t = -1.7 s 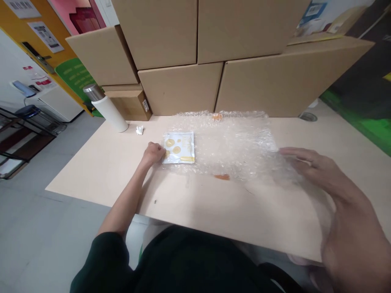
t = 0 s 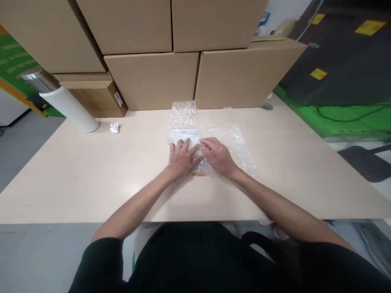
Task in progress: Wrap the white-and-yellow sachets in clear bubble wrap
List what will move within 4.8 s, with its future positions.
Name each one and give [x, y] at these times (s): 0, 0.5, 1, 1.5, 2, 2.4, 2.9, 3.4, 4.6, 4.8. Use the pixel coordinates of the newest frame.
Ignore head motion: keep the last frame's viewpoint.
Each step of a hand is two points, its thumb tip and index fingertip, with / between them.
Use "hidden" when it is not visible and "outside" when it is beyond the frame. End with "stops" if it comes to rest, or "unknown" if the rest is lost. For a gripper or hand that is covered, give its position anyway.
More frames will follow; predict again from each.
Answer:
clear bubble wrap sheet: [208, 138] [210, 141] [226, 137] [225, 140] [208, 181] [192, 174] [187, 155] [184, 155] stops
white-and-yellow sachet: [185, 145] [188, 145] [221, 140] [223, 147] [205, 179] [188, 167] [185, 151] [182, 150] stops
left hand: [201, 158]/[200, 148] [177, 131]/[172, 129] [237, 156]/[237, 148] [234, 165]/[236, 158] [210, 143]/[208, 130] [150, 135]/[184, 138] [171, 141]/[161, 131] [177, 165]/[172, 138] [169, 168]/[168, 132] [170, 167]/[169, 132]
right hand: [199, 147]/[195, 146] [197, 135]/[191, 142] [242, 144]/[240, 142] [224, 135]/[229, 133] unknown

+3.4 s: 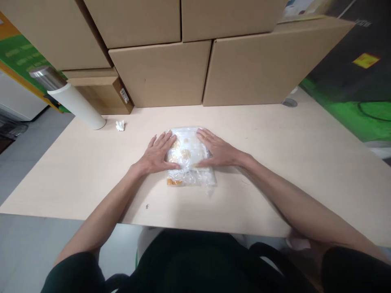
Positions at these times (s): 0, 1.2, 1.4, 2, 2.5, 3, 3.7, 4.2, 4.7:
clear bubble wrap sheet: [189, 156] [188, 155] [189, 155] [190, 153] [192, 151] [203, 156] [200, 156] [200, 160] [190, 150]
white-and-yellow sachet: [188, 150] [186, 149] [187, 149] [189, 149] [188, 146] hidden hidden hidden [165, 149]
left hand: [182, 167]/[178, 137] [173, 169]/[174, 131] [174, 168]/[174, 131] [180, 176]/[178, 136] [204, 183]/[204, 155] [179, 157]/[186, 141] [163, 163]/[166, 146] [161, 163]/[165, 146] [145, 168]/[137, 157]
right hand: [196, 165]/[193, 133] [201, 169]/[193, 130] [199, 168]/[192, 130] [201, 169]/[195, 131] [211, 149]/[210, 140] [222, 145]/[220, 138] unknown

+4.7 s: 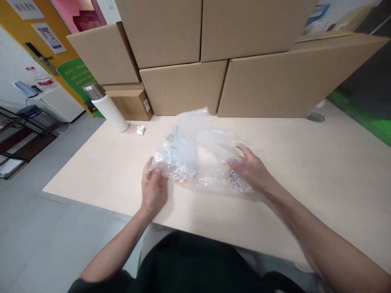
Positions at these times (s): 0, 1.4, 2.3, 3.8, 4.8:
clear bubble wrap sheet: [202, 156] [198, 150] [203, 153] [209, 156] [227, 153]
white-and-yellow sachet: [178, 153] [189, 156] [162, 159] [185, 160] [225, 158]
left hand: [159, 167]/[153, 158] [144, 168]/[144, 164] [147, 164]/[144, 169] [198, 165]/[196, 162] [243, 174]/[243, 158]
right hand: [226, 161]/[233, 143] [247, 154]/[249, 157] unknown

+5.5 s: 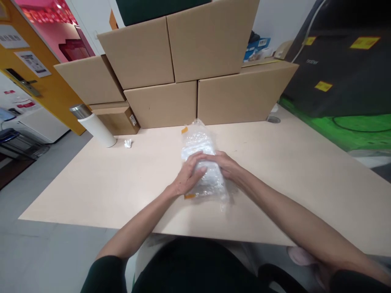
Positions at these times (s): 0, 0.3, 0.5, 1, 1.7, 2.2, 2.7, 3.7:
clear bubble wrap sheet: [202, 163] [205, 192] [203, 190] [198, 176] [197, 176] [195, 177] [197, 173] [187, 170]
white-and-yellow sachet: [202, 164] [201, 186] [197, 182] [196, 169] [195, 169] [194, 170] [196, 167] [186, 165]
left hand: [205, 168]/[207, 155] [183, 153]/[194, 150] [162, 148]/[188, 150] [188, 158]/[174, 146] [193, 187]/[192, 156] [190, 190]/[191, 156] [189, 190]/[187, 155] [165, 205]/[166, 188]
right hand: [200, 157]/[203, 154] [202, 170]/[196, 167] [199, 163]/[197, 158] [200, 157]/[206, 149] [205, 182]/[203, 157] [207, 187]/[202, 160] [205, 186]/[202, 160] [236, 201]/[226, 186]

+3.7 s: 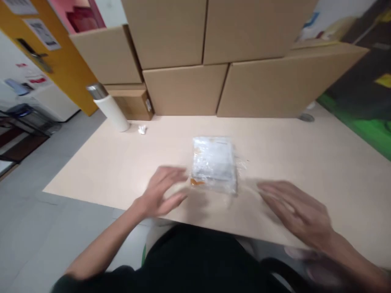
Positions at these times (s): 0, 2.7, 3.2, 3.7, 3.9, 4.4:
clear bubble wrap sheet: [213, 164] [219, 162] [219, 163] [218, 161] [225, 157] [224, 159]
white-and-yellow sachet: [213, 160] [215, 156] [215, 157] [212, 155] [209, 148] [197, 156]
left hand: [187, 198]/[190, 181] [218, 170]/[205, 154] [212, 169]/[203, 143] [213, 167]/[218, 157] [201, 154]/[203, 140] [186, 162]/[165, 149]
right hand: [263, 203]/[255, 187] [224, 152]/[221, 151] [228, 155]/[221, 146] [232, 153]/[228, 148] [231, 154]/[226, 143] [238, 159]/[235, 152]

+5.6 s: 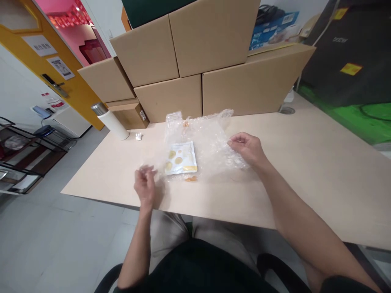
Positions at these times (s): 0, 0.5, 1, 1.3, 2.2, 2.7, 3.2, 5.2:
clear bubble wrap sheet: [202, 148] [184, 154] [187, 158] [187, 158] [187, 154] [198, 147] [200, 150] [202, 158]
white-and-yellow sachet: [181, 158] [181, 158] [179, 156] [155, 161] [152, 159] [179, 159] [177, 157] [198, 152]
left hand: [150, 170]/[149, 167] [160, 172]/[162, 171] [169, 165]/[165, 163] [145, 170]/[143, 168] unknown
right hand: [228, 143]/[232, 143] [214, 149]/[211, 146] [191, 163]/[192, 155] [166, 168]/[165, 160] [154, 163]/[156, 170] [192, 156]/[189, 151] [181, 152]/[181, 159] [203, 150]/[205, 140]

